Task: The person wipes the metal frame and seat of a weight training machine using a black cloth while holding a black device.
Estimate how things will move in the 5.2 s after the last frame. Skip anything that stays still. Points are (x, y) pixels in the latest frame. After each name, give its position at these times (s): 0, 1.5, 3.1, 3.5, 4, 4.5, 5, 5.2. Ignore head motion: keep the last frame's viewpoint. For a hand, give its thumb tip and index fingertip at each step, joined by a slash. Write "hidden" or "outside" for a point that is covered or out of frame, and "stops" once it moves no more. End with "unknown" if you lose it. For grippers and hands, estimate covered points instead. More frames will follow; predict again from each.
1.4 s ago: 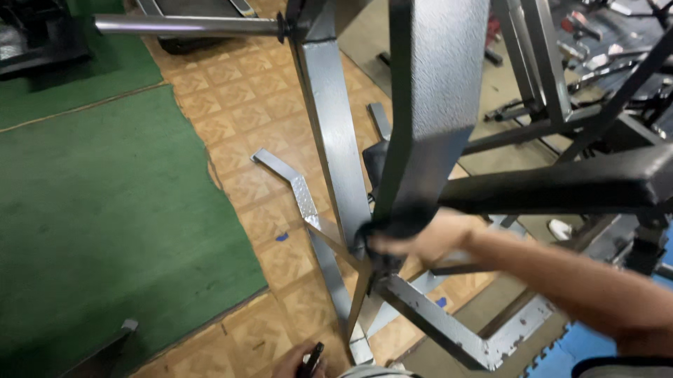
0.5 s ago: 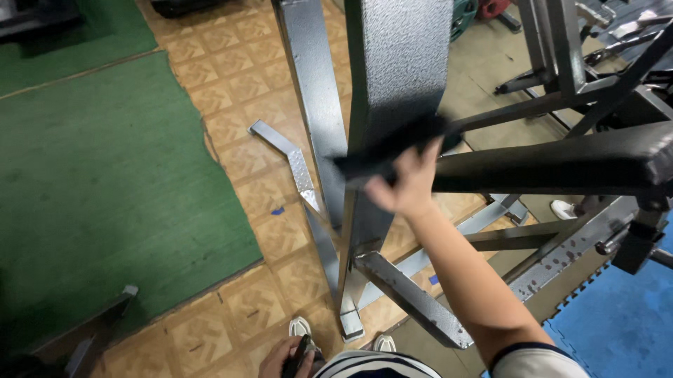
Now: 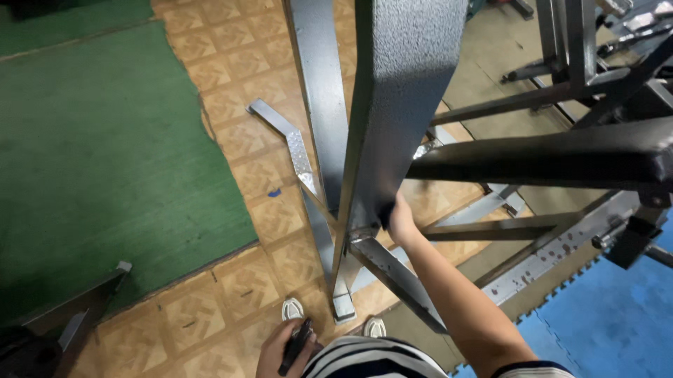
black cloth: (387, 213) (441, 307) (409, 304) (446, 307) (358, 289) (293, 274) (284, 211) (284, 207)
black handheld device: (296, 345) (280, 322) outside (244, 367) (200, 355) (171, 346) (173, 271) (178, 248)
left hand: (315, 344)/(309, 332) (296, 327)/(296, 313) outside (260, 365)/(260, 350) (219, 359)/(223, 343) (191, 348)/(196, 332) (192, 270)/(199, 262) (197, 244)/(204, 239)
right hand: (393, 202)/(385, 215) (429, 326)/(438, 311) (400, 293)/(394, 273) (444, 307)/(446, 285) (389, 296)/(362, 276) (326, 289)/(301, 257) (284, 187)/(276, 194) (295, 185)/(288, 187)

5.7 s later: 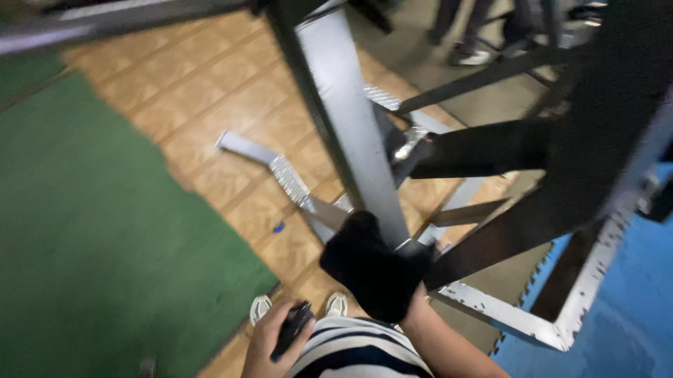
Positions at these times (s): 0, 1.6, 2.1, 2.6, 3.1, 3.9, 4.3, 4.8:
black cloth: (374, 267) outside (393, 7) (328, 80) (403, 225) (359, 139) (390, 219) (364, 106)
black handheld device: (291, 330) hidden hidden (222, 272) (226, 276) (235, 285) (239, 290) (232, 280)
right hand: (397, 272)/(358, 250) (530, 106)/outside (363, 24)/outside (309, 114)/(295, 76) (383, 221)/(419, 210) (342, 152)/(381, 128) (370, 226)/(407, 209) (361, 98)/(376, 88)

